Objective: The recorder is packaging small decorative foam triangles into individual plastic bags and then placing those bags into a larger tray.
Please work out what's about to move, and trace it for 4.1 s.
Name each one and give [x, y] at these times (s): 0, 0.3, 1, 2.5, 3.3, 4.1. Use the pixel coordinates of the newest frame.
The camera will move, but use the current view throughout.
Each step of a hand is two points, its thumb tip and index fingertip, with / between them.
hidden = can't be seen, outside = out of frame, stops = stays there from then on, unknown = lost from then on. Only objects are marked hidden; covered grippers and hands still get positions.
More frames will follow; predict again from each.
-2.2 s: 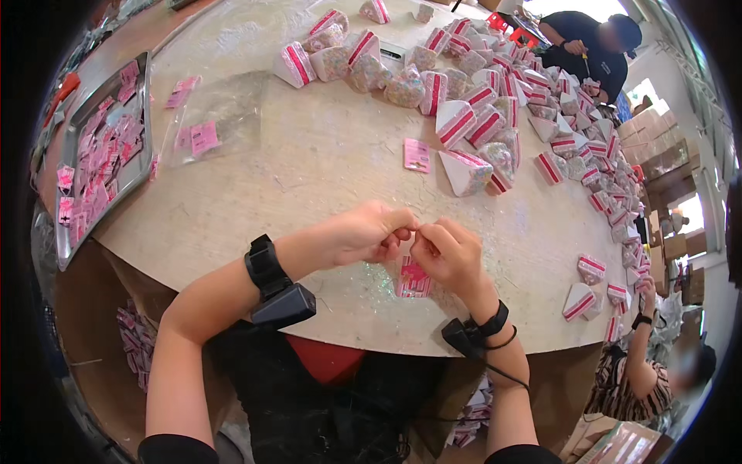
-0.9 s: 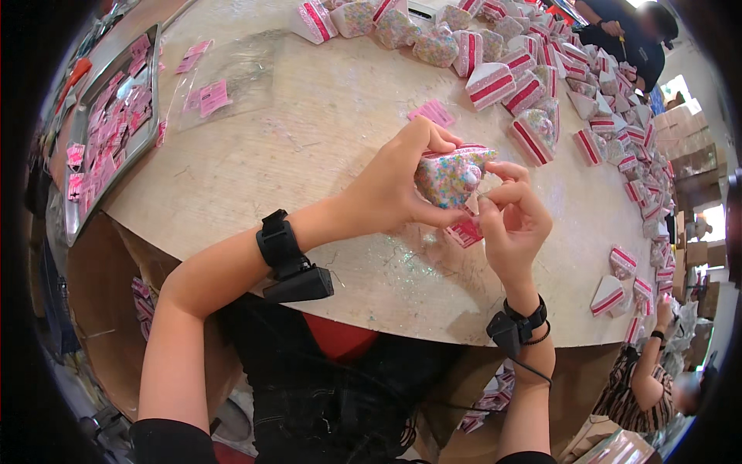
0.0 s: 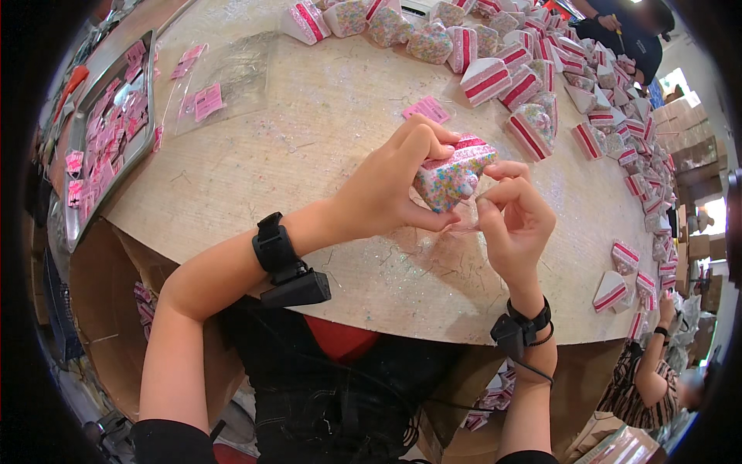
glittery foam cake slice: [453, 173] [455, 167] [450, 174] [458, 190] hidden hidden
left hand: [452, 220]/[444, 154] [452, 214]/[438, 157] [445, 215]/[441, 159] [456, 222]/[449, 164] [144, 347]/[94, 322] [404, 121]/[415, 85]
right hand: [481, 205]/[483, 205] [484, 197]/[482, 197] [478, 192]/[479, 191] [517, 149]/[535, 131] [421, 271]/[420, 191] [414, 247]/[417, 199]

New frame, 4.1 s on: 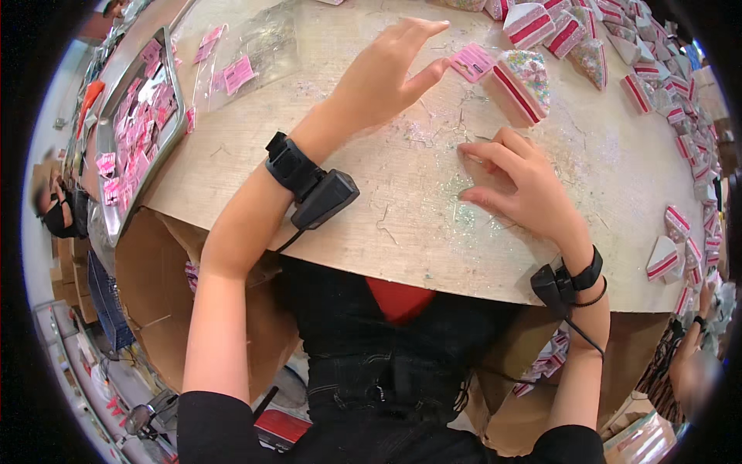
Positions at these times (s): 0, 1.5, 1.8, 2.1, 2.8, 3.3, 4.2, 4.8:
pink paper tag: [472, 63] [440, 99] [438, 113] [437, 116] [438, 131] [434, 135] [439, 133] [443, 139]
left hand: [447, 69]/[453, 32] [457, 124]/[449, 110] [463, 121]/[465, 108] [464, 120]/[465, 109] [468, 105]/[466, 107] [467, 105]/[469, 105] [471, 105]/[470, 103] [466, 99]/[471, 84]
right hand: [468, 199]/[469, 149] [479, 167]/[485, 149] [475, 164]/[485, 141] [477, 162]/[486, 146] [493, 154]/[483, 135] [475, 156]/[473, 129] [490, 164]/[486, 144] [505, 150]/[495, 135]

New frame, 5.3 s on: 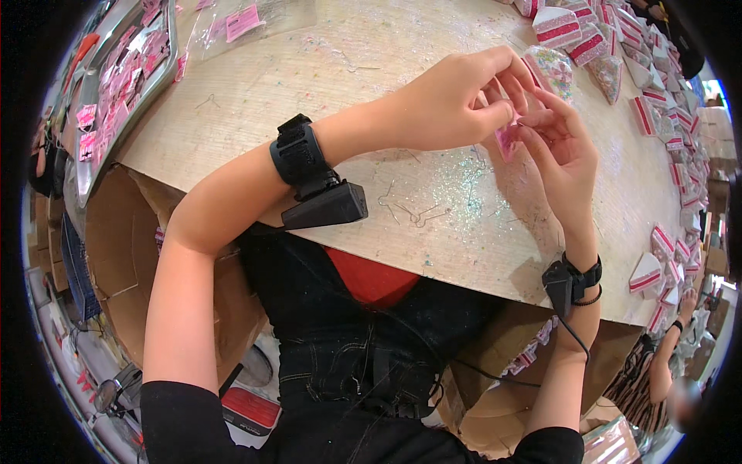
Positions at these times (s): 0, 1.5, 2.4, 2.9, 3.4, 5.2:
glittery foam cake slice: [550, 72] [550, 72] [550, 72] [550, 72] [550, 72] [514, 145]
pink paper tag: [507, 138] [522, 150] [525, 170] [527, 181] [523, 163] [529, 183]
thin silver string: [517, 119] [537, 126] [521, 140] [530, 133] [530, 125] [530, 135]
left hand: [510, 108]/[528, 91] [514, 124]/[521, 116] [523, 162]/[535, 152] [521, 136]/[522, 126] [529, 114]/[511, 136] [514, 171]/[505, 116]
right hand: [522, 131]/[528, 92] [558, 140]/[558, 125] [525, 174]/[519, 183] [522, 148]/[514, 155] [532, 134]/[542, 126] [541, 143]/[542, 133]

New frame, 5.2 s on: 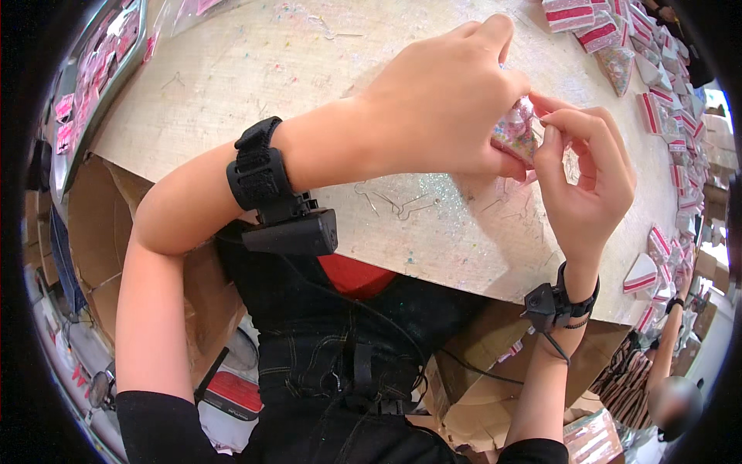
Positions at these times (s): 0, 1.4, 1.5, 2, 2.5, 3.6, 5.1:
glittery foam cake slice: [516, 130] hidden hidden [526, 69] [499, 46] hidden [121, 264]
pink paper tag: [533, 175] [527, 177] [531, 177] [537, 183] [547, 173] [515, 158] [131, 286]
thin silver string: [538, 121] [547, 140] [551, 139] hidden hidden hidden hidden
left hand: [516, 160]/[510, 96] [513, 120]/[507, 102] [515, 118]/[507, 100] [525, 115]/[519, 96] [517, 75]/[507, 71] [509, 101]/[511, 64] [119, 280]/[100, 244]
right hand: [549, 131]/[552, 119] [557, 152]/[553, 139] [560, 150]/[554, 136] [566, 153]/[555, 147] [569, 144]/[559, 136] [535, 136]/[546, 124] [418, 201]/[407, 167]

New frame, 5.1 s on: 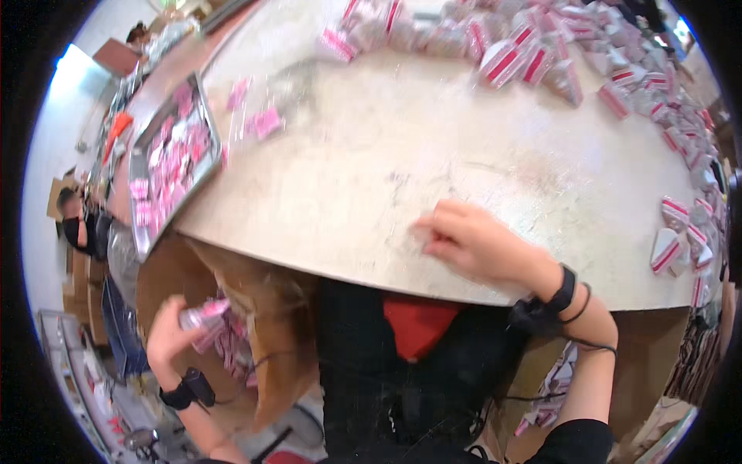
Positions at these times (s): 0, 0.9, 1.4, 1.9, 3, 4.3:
glittery foam cake slice: [405, 34] [421, 42] [431, 63] [455, 156] stops
pink paper tag: hidden hidden hidden hidden [430, 136] [441, 181]
thin silver string: hidden hidden hidden hidden [478, 170] [484, 193]
left hand: [199, 329]/[184, 300] [422, 65]/[417, 29] [434, 64]/[412, 57] [377, 91]/[366, 88] [437, 137]/[422, 138] [452, 181]/[439, 147]
right hand: [433, 250]/[420, 228] [458, 206]/[457, 198] [480, 182]/[476, 177] [537, 142]/[534, 136] [487, 177]/[488, 167] [484, 200]/[493, 195]

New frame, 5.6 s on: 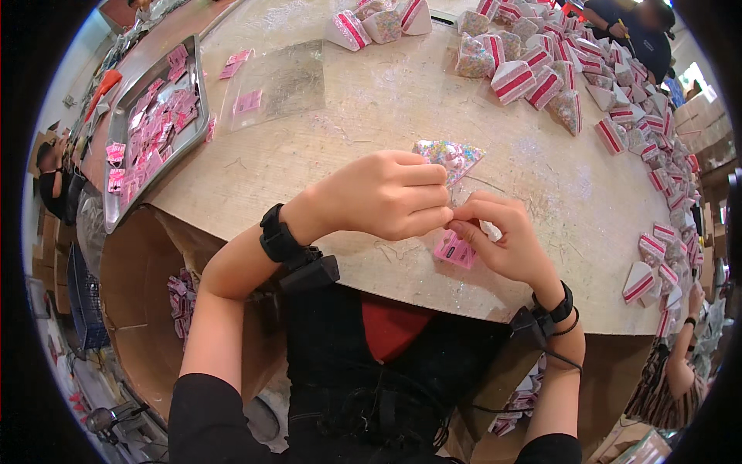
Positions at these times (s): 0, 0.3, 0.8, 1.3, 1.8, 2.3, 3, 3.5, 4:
glittery foam cake slice: [449, 159] [449, 159] [449, 159] [449, 159] [458, 187] [455, 194] [453, 197] [456, 181] [458, 178]
pink paper tag: [457, 248] [458, 248] [456, 226] [462, 242] [481, 221] [482, 217] [485, 212] [490, 214] [493, 231]
thin silver string: [451, 217] [450, 217] [463, 208] [473, 215] [483, 188] [486, 185] [482, 187] [480, 180] [479, 191]
left hand: [435, 214]/[439, 210] [437, 215]/[435, 211] [450, 213]/[444, 208] [459, 223]/[458, 199] [441, 214]/[467, 155] [442, 223]/[474, 166] [442, 220]/[471, 165] [439, 205]/[470, 152] [435, 203]/[473, 157]
right hand: [456, 229]/[452, 222] [458, 226]/[455, 219] [465, 215]/[468, 201] [469, 219]/[479, 211] [488, 192]/[492, 186] [490, 190]/[494, 182] [488, 191]/[492, 187] [488, 195]/[482, 183] [486, 190]/[482, 179]

